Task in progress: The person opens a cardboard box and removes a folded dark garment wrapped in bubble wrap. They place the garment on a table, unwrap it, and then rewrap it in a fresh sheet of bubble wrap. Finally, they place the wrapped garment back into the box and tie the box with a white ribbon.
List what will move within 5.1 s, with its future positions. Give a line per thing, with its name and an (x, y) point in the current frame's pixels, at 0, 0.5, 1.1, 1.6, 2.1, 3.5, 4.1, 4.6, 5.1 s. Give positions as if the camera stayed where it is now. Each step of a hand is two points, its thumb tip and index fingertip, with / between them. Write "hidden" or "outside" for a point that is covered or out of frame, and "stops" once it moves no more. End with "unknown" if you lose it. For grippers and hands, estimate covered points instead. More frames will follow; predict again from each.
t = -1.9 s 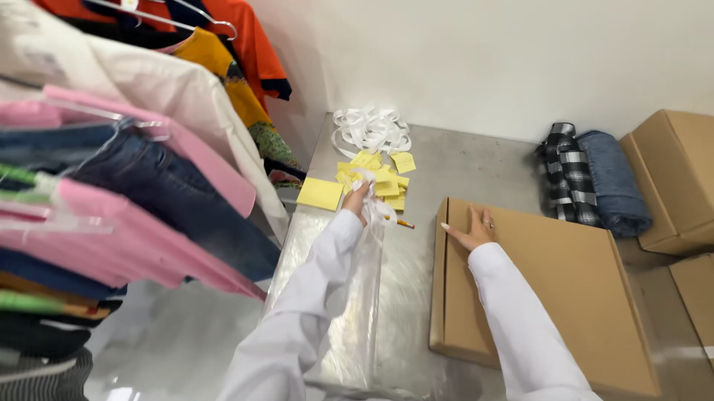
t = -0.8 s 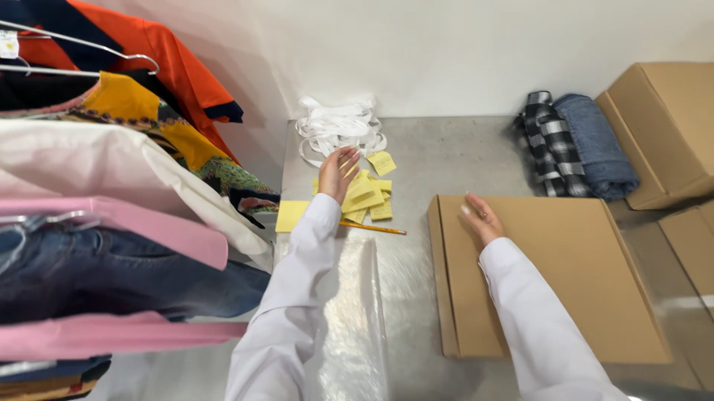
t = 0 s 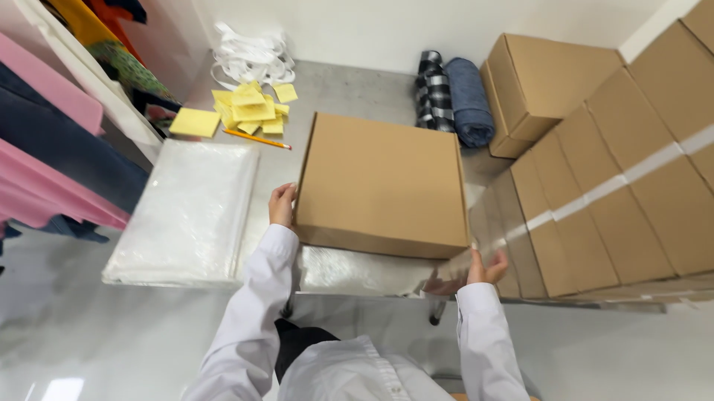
cardboard box with hinged lid: (383, 184) (389, 185) (390, 193) (400, 186) (400, 139) (381, 134) stops
clear plastic bag: hidden hidden hidden (375, 184) (375, 184) (375, 184) (374, 168) (381, 161) (399, 154)
rolled navy garment with white stripes: hidden hidden hidden (370, 172) (370, 172) (370, 172) (366, 157) (368, 151) (385, 153)
left hand: (296, 185)/(292, 183) (312, 220)/(303, 228) (310, 236)/(314, 239) (294, 151)/(310, 151) (303, 84)/(314, 93) (342, 162)/(332, 159) (343, 184)/(317, 165) (349, 154)/(340, 161) (367, 167)/(370, 164)
right hand: (473, 246)/(502, 248) (455, 246)/(449, 254) (465, 251)/(459, 257) (511, 178)/(498, 182) (518, 106)/(503, 109) (434, 164)/(433, 161) (400, 193)/(424, 165) (390, 163)/(373, 151) (431, 119)/(428, 128)

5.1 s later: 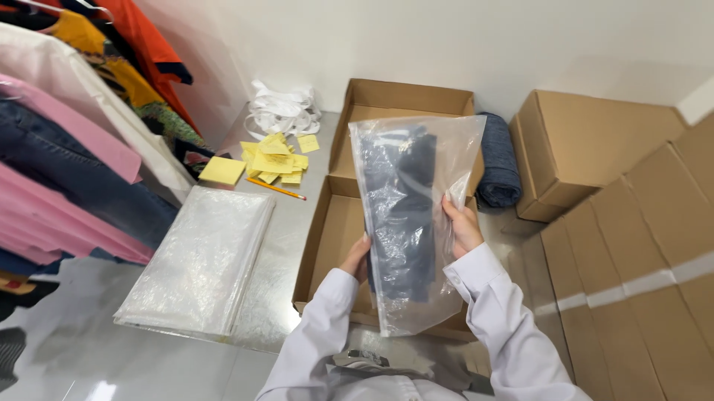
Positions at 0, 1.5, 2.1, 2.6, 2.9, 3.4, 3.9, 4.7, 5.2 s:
cardboard box with hinged lid: (385, 200) (385, 200) (385, 200) (406, 204) (410, 207) (416, 245) (419, 277) (417, 267) (418, 252)
clear plastic bag: (413, 217) (537, 304) (573, 302) stops
rolled navy garment with white stripes: (399, 214) (522, 299) (560, 300) stops
left hand: (371, 237)/(377, 231) (424, 269)/(431, 272) (365, 197)/(366, 203) (364, 125)/(346, 137) (357, 124)/(346, 131) (341, 184)/(334, 170) (311, 280)/(296, 246) (360, 368)/(332, 309) (354, 325)/(341, 284)
right hand: (441, 194)/(439, 201) (573, 287)/(576, 277) (482, 248)/(499, 232) (480, 243)/(490, 233) (483, 246)/(492, 237) (506, 234)/(518, 226) (541, 327)/(549, 307) (480, 383)/(504, 329) (470, 338)/(498, 308)

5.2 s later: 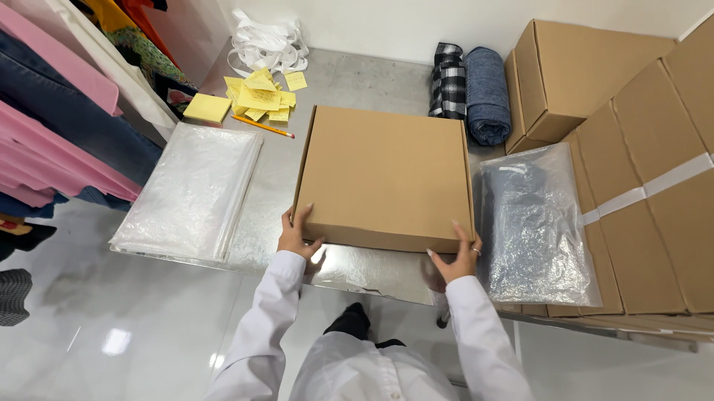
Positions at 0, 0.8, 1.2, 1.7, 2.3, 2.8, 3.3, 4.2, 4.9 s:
cardboard box with hinged lid: (386, 178) (458, 31) (513, 22) (577, 31) (613, 39) (582, 56) stops
clear plastic bag: (535, 226) (535, 226) (535, 226) (535, 226) (535, 226) (535, 226) (491, 204) (310, 211) (293, 198)
rolled navy garment with white stripes: (522, 228) (522, 228) (522, 228) (522, 228) (522, 228) (522, 228) (480, 211) (296, 206) (279, 192)
left hand: (324, 244)/(312, 207) (370, 73)/(368, 98) (463, 44)/(431, 68) (540, 43)/(501, 73) (584, 49)/(542, 73) (462, 85)/(474, 86) (437, 207)/(428, 217) (278, 188)/(268, 181) (321, 205)/(321, 202)
right hand: (428, 251)/(454, 223) (541, 154)/(556, 142) (541, 156)/(547, 145) (557, 158)/(557, 150) (567, 171)/(563, 161) (531, 217)/(564, 199) (508, 210)/(514, 212) (351, 224)/(356, 211) (318, 211)/(324, 203)

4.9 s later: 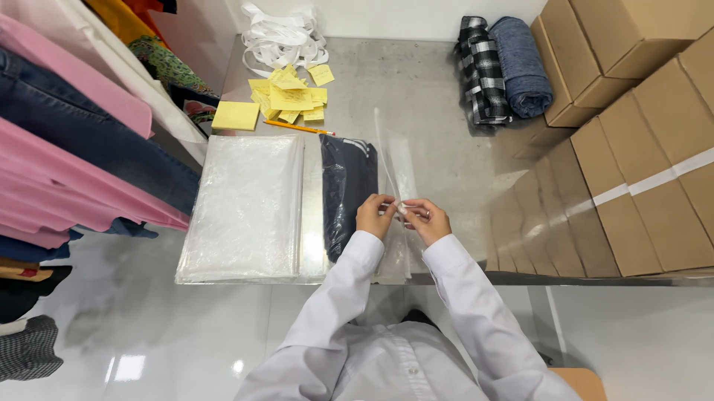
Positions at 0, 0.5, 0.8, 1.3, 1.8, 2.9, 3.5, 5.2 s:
clear plastic bag: (370, 200) (379, 196) (393, 197) (405, 197) (402, 198) (415, 191) (416, 188) (449, 199)
rolled navy garment with white stripes: (348, 195) (348, 195) (348, 195) (348, 195) (348, 195) (358, 190) (366, 194) (580, 191)
left hand: (397, 203)/(395, 201) (433, 196)/(432, 198) (459, 202)/(456, 203) (457, 193)/(456, 192) (472, 189)/(468, 189) (323, 187)/(313, 190) (330, 185)/(330, 197) (357, 158)/(356, 167)
right hand: (403, 211)/(405, 202) (441, 204)/(444, 199) (465, 210)/(465, 198) (544, 195)/(544, 189) (466, 188)/(460, 175) (375, 190)/(373, 188) (343, 182)/(368, 176) (571, 170)/(600, 168)

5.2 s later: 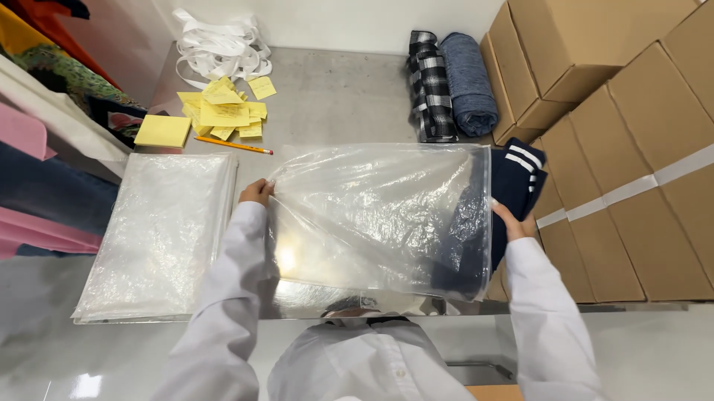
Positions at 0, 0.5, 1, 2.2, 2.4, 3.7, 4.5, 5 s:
clear plastic bag: (379, 221) (373, 210) (344, 215) (344, 215) (344, 215) (344, 215) (354, 240) (358, 245)
rolled navy garment with white stripes: (493, 217) (556, 163) (489, 168) (386, 100) (386, 56) (391, 75) stops
left hand: (274, 182)/(275, 190) (274, 186)/(268, 192) (389, 175)/(381, 166) (400, 95)/(369, 99) (396, 58)/(368, 57) (373, 173)/(365, 159) (279, 242)/(260, 228) (278, 241)/(262, 225)
right hand: (482, 197)/(514, 193) (526, 173)/(593, 166) (498, 155)/(502, 138) (390, 117)/(406, 101) (386, 82)/(404, 57) (410, 189)/(421, 174) (420, 222)/(436, 207) (301, 237)/(295, 215)

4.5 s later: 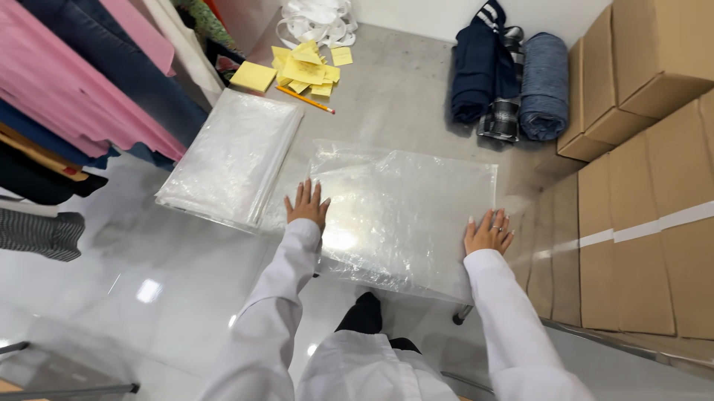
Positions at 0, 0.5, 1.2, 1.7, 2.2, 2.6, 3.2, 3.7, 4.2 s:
clear plastic bag: (399, 221) (402, 226) (393, 223) (390, 221) (390, 218) (403, 207) (406, 205) (404, 202) (398, 199)
left hand: (332, 198)/(319, 183) (332, 198)/(322, 181) (335, 183)/(318, 172) (410, 179)/(408, 160) (338, 144)/(327, 130) (364, 178)/(358, 160) (352, 172)/(345, 155) (420, 241)/(421, 218) (308, 211)/(302, 193)
right hand: (470, 219)/(491, 210) (352, 200)/(352, 179) (448, 178)/(466, 168) (446, 177)/(465, 167) (446, 176)/(463, 167) (457, 166)/(474, 157) (423, 217)/(435, 198) (457, 226)/(474, 210) (450, 225)/(466, 210)

